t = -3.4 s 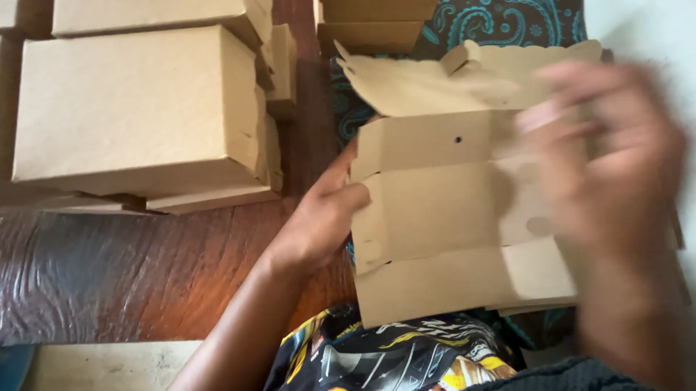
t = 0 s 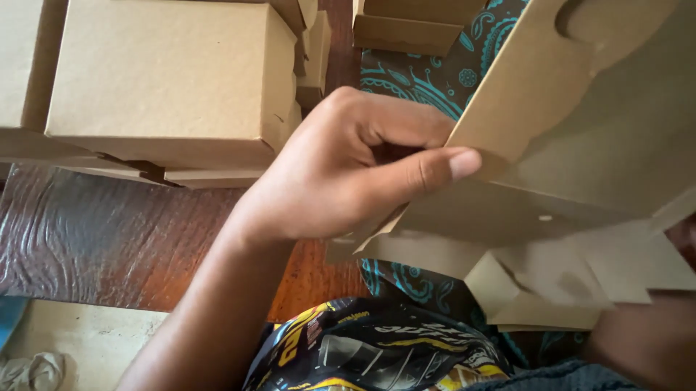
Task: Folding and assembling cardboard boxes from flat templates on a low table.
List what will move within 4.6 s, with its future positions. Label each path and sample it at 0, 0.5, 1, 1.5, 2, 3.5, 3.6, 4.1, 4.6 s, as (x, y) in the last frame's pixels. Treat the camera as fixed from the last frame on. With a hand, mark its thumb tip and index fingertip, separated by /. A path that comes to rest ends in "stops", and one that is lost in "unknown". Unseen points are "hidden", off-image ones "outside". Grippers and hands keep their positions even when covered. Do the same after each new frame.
brown cardboard box template: (565, 185) (539, 187) (512, 190) (534, 168) (453, 181) (436, 173) stops
left hand: (466, 171)/(397, 202) (458, 166)/(423, 202) (443, 138)/(441, 178) (433, 144)/(442, 190) (377, 189)/(398, 203) (358, 259)/(381, 252) (361, 257)/(374, 253) (357, 269)/(373, 253) (377, 279)/(389, 265)

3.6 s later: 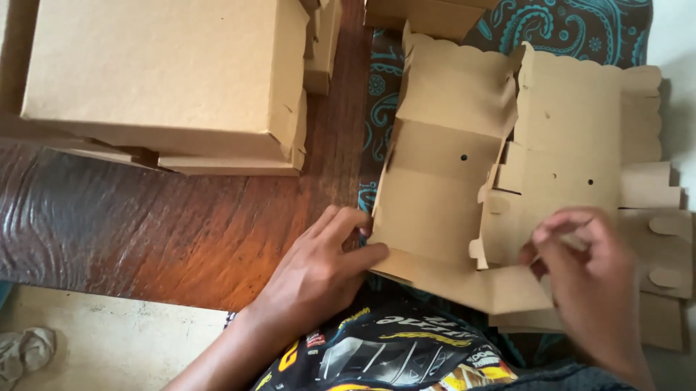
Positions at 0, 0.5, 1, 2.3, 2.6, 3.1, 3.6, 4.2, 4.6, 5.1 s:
left hand: (367, 260)/(380, 256) (361, 270)/(379, 256) (383, 283)/(394, 269) (374, 254)/(389, 238) (390, 229)/(390, 217) (406, 181)/(386, 184) (394, 169)/(401, 135) (398, 170)/(397, 151) (410, 164)/(425, 112) (414, 166)/(418, 124)
right hand: (535, 242)/(540, 230) (483, 313)/(504, 259) (455, 307)/(442, 279) (464, 270)/(477, 242) (473, 248)/(494, 210) (488, 193)/(488, 184) (472, 183)/(470, 165) (477, 163)/(507, 134) (476, 128)/(468, 111) (470, 123)/(470, 109)

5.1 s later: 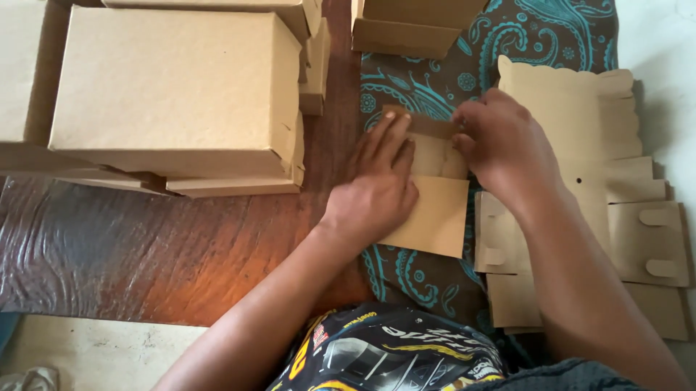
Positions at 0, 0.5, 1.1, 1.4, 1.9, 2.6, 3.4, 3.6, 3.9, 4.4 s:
brown cardboard box template: (426, 182) (425, 189) (421, 184) (414, 190) (410, 189) (417, 185) (419, 181) (424, 182) (424, 186) (435, 183)
left hand: (408, 180)/(409, 139) (424, 193)/(411, 166) (430, 207)/(415, 181) (414, 245)/(417, 231) (409, 248)/(408, 237) (407, 243)/(405, 235) (415, 222)/(411, 224) (418, 226)/(411, 225) (412, 228)/(410, 224) (412, 216)/(389, 237)
right hand: (459, 137)/(458, 122) (448, 166)/(451, 162) (436, 160)/(439, 138) (469, 158)/(464, 150) (425, 195)/(426, 196) (414, 211)/(412, 183) (413, 207)/(410, 187) (431, 198)/(423, 189) (469, 188)/(470, 175) (544, 169)/(553, 137)

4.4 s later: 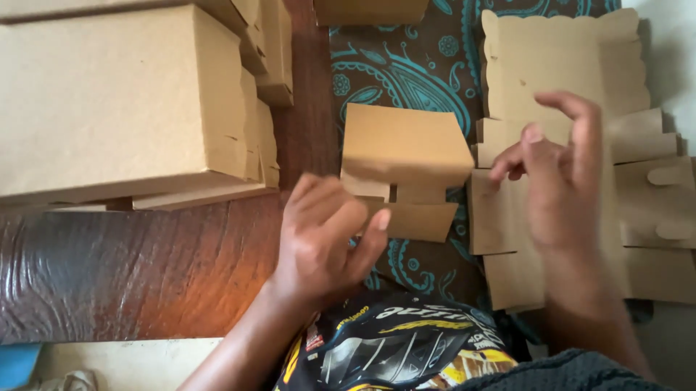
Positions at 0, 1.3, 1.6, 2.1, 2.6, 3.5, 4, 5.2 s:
brown cardboard box template: (402, 172) (396, 178) (391, 172) (391, 175) (395, 172) (397, 175) (399, 177) (439, 168)
left hand: (382, 210)/(358, 236) (406, 80)/(422, 43) (422, 56)/(438, 21) (437, 41)/(437, 36) (441, 51)/(449, 38) (444, 58)/(450, 47) (444, 65)/(451, 59) (426, 78)/(423, 55)
right hand: (528, 138)/(536, 100) (420, 77)/(431, 34) (438, 67)/(438, 35) (454, 51)/(457, 35) (459, 44)/(467, 28) (460, 47)/(474, 33) (451, 63)/(453, 40) (458, 100)/(485, 65)

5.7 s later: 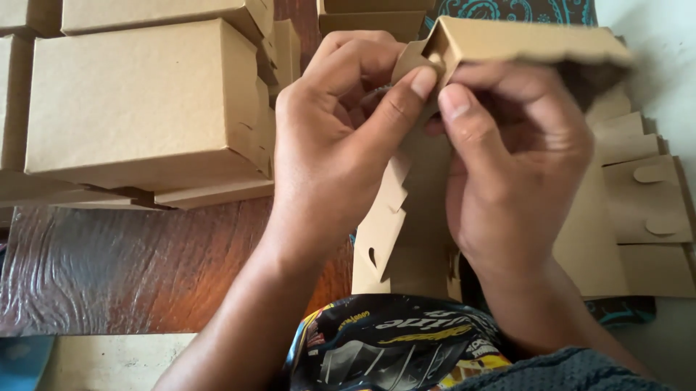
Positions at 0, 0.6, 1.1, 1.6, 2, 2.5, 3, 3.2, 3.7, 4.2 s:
left hand: (428, 86)/(424, 78) (420, 104)/(416, 90) (423, 124)/(407, 116) (405, 97)/(395, 96) (396, 95)/(380, 53) (447, 154)/(456, 139) (453, 141)/(448, 151) (438, 144)/(448, 133) (451, 156)/(468, 120) (467, 169)/(470, 159)
right hand: (453, 101)/(463, 77) (452, 108)/(456, 89) (449, 124)/(454, 103) (408, 131)/(420, 103) (612, 136)/(610, 109) (441, 219)/(471, 173) (481, 193)/(466, 138) (485, 180)/(479, 156) (477, 174)/(476, 146) (484, 165)/(486, 143)

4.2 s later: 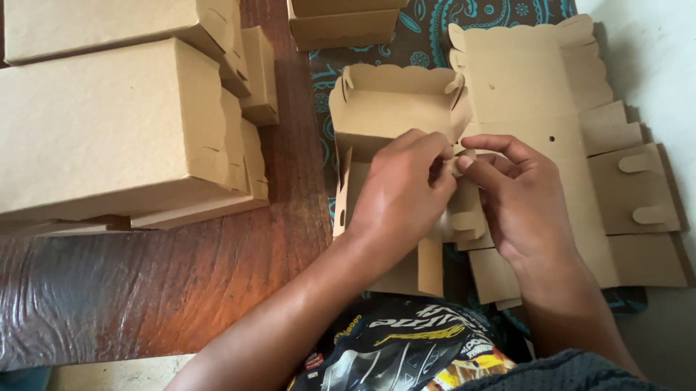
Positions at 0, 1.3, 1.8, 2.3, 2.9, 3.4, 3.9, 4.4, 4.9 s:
brown cardboard box template: (397, 168) (407, 171) (429, 188) (453, 178) (440, 164) (451, 145) stops
left hand: (447, 172)/(449, 162) (418, 185)/(420, 162) (341, 180)/(338, 152) (355, 180)/(364, 161) (358, 177)/(346, 166) (369, 174)/(364, 157) (370, 170)/(367, 155) (369, 168)/(366, 155) (363, 166)/(367, 158)
right hand: (465, 166)/(466, 144) (467, 175)/(475, 136) (514, 176)/(518, 147) (403, 197)/(413, 150) (405, 195)/(413, 148) (391, 184)/(397, 161) (401, 180)/(396, 160) (395, 181)/(391, 164) (399, 178)/(397, 157)

